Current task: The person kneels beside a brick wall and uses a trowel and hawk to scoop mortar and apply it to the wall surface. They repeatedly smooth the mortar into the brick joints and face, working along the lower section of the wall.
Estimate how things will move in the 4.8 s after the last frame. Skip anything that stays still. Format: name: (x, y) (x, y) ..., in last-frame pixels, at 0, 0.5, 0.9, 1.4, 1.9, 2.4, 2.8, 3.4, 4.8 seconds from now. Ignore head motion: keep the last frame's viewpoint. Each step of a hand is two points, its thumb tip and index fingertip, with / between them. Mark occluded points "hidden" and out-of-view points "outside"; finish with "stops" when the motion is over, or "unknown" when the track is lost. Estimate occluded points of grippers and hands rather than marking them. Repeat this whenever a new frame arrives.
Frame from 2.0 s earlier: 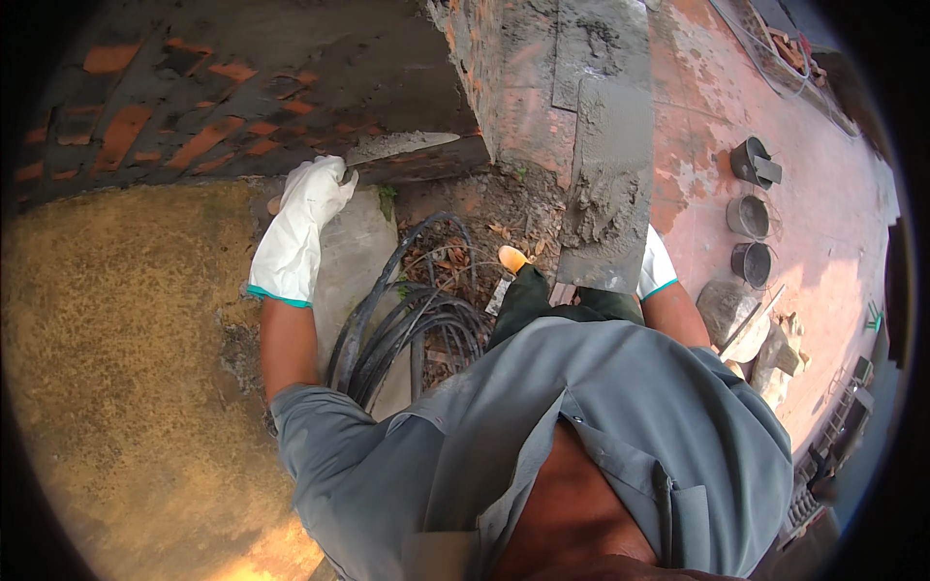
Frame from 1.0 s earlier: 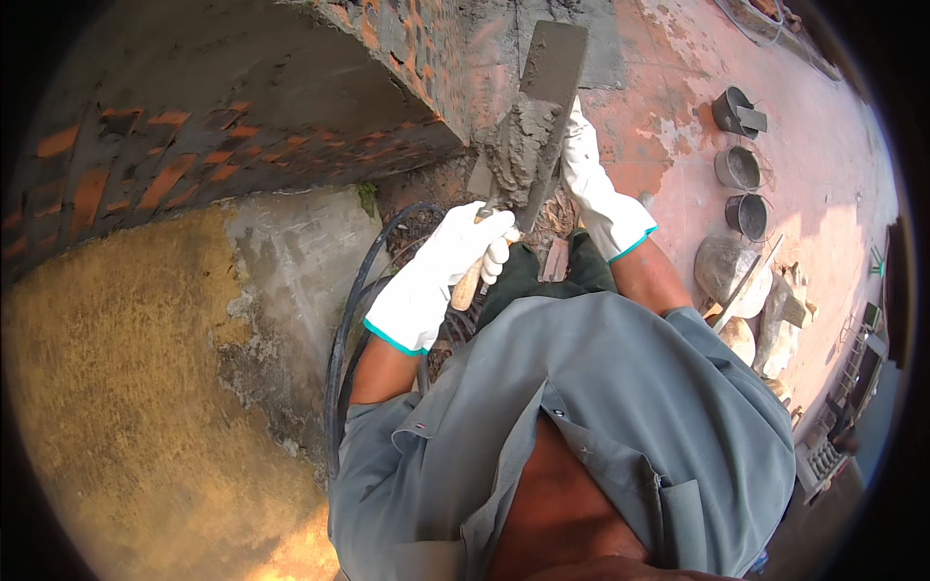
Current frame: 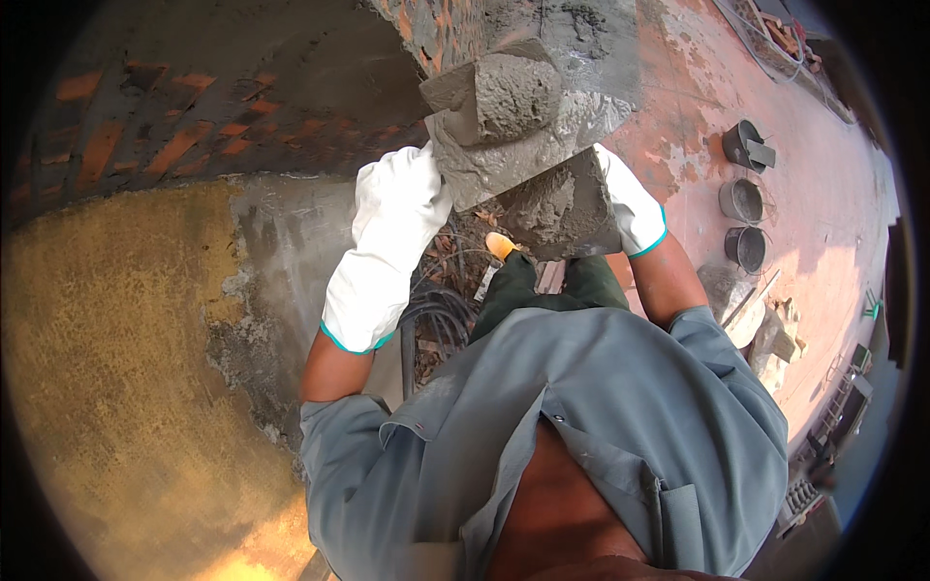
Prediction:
pointed trowel with wooden handle: (494, 157) (419, 157) (395, 126) (342, 81) (519, 158) (499, 124) (529, 155) (517, 217) (399, 132)
rectangular metal plastering float (hawk): (530, 167) (588, 192) (603, 187) (586, 176) (567, 172) (574, 164) (575, 149) (539, 118) (603, 190)
left hand: (433, 179)/(427, 160) (402, 176)/(388, 176) (386, 156)/(368, 161) (332, 134)/(310, 133) (479, 165)/(474, 204) (489, 168)/(466, 172) (546, 200)/(540, 201) (468, 238)/(455, 220) (377, 166)/(363, 167)
right hand: (583, 146)/(559, 141) (582, 181)/(560, 179) (603, 184)/(580, 183) (602, 177)/(575, 180) (589, 170)/(559, 179) (612, 158)/(581, 167) (595, 128)/(571, 134) (548, 137)/(540, 139) (615, 168)/(597, 172)

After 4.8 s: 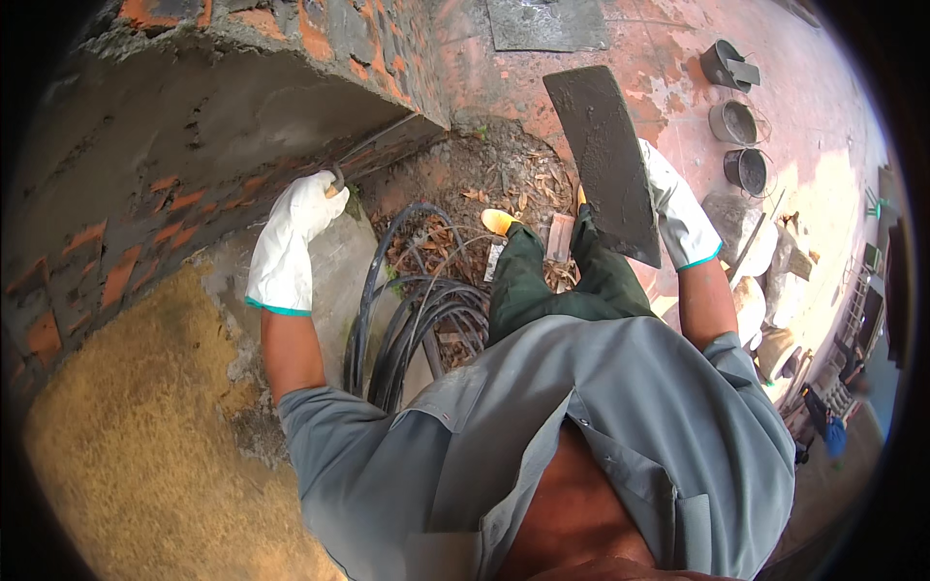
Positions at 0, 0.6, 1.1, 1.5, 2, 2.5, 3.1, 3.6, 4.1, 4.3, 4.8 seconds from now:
pointed trowel with wooden handle: (359, 147) (386, 153) (359, 148) (337, 175) (293, 190) (608, 59) (500, 141) (536, 80) outside outside outside
rectangular metal plastering float (hawk): (606, 160) (605, 169) (581, 158) (578, 147) (610, 126) (655, 88) (702, 40) (631, 36) (584, 33) (553, 30) outside
left hand: (346, 194)/(331, 198) (373, 175)/(362, 178) (354, 179)/(339, 186) (316, 207)/(298, 212) (305, 245)/(293, 249) (586, 82)/(563, 79) (532, 164)/(531, 173) (575, 102)/(565, 115) (591, 21)/(579, 19) (591, 20)/(581, 22) (607, 101)/(602, 110)
right hand: (615, 133)/(594, 139) (616, 142)/(596, 144) (589, 132)/(571, 131) (591, 129)/(575, 125) (641, 131)/(619, 122) (682, 94)/(660, 83) (716, 16)/(694, 27) (632, 4)/(632, 23) outside/(560, 19) (563, 3)/(548, 23) outside

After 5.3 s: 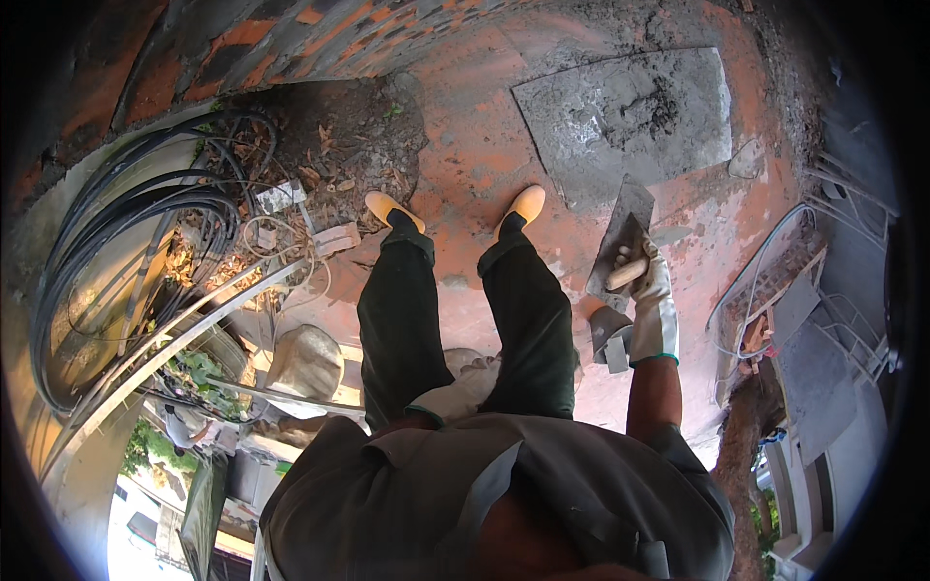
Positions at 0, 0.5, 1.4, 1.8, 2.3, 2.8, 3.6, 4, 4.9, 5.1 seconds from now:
pointed trowel with wooden handle: (654, 247) (564, 165) (638, 103) (658, 181) (654, 136) (641, 107) (647, 143) (598, 131) (634, 145) (599, 144)
rectangular metal plastering float (hawk): (620, 244) (538, 168) (525, 109) (525, 114) (516, 113) (525, 116) (565, 103) (584, 126) (547, 112) (568, 135)
left hand: (491, 375)/(493, 366) (468, 213)/(472, 214) (527, 109)/(514, 100) (523, 107)/(512, 108) (514, 101)/(505, 112) (522, 102)/(514, 114) (560, 88)/(550, 104) (582, 109)/(572, 125) (543, 94)/(538, 110) (567, 118)/(562, 136)
right hand: (647, 238)/(637, 237) (550, 167)/(541, 171) (627, 129)/(619, 128) (643, 180)/(640, 183) (639, 159)/(643, 158) (639, 132)/(641, 127) (626, 169)/(628, 168) (581, 148)/(584, 150) (615, 171)/(620, 172) (577, 161)/(580, 160)

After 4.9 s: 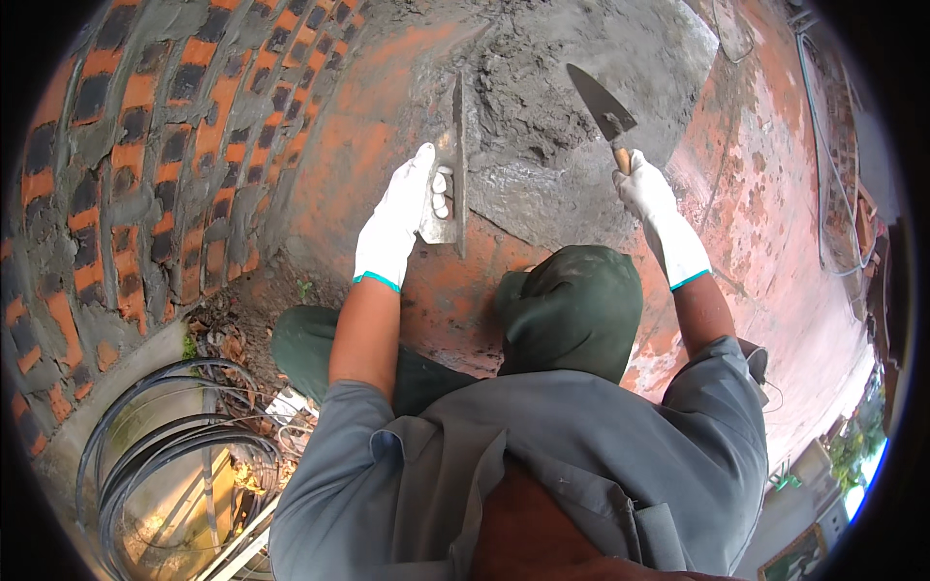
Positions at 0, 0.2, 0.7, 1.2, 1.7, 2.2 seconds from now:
pointed trowel with wooden handle: (609, 116) (567, 153) (581, 122) (393, 151) (137, 29) outside
rectangular metal plastering float (hawk): (456, 167) (510, 175) (487, 163) (375, 191) (245, 314) (176, 342)
left hand: (428, 150)/(445, 174) (488, 155)/(504, 182) (426, 136)/(481, 144) (352, 205)/(401, 172) (232, 320)/(242, 292) (165, 356)/(164, 327)
right hand: (614, 171)/(622, 167) (557, 198)/(562, 192) (574, 185)/(580, 174) (476, 251)/(478, 208) (258, 176)/(289, 105) (283, 121)/(319, 66)

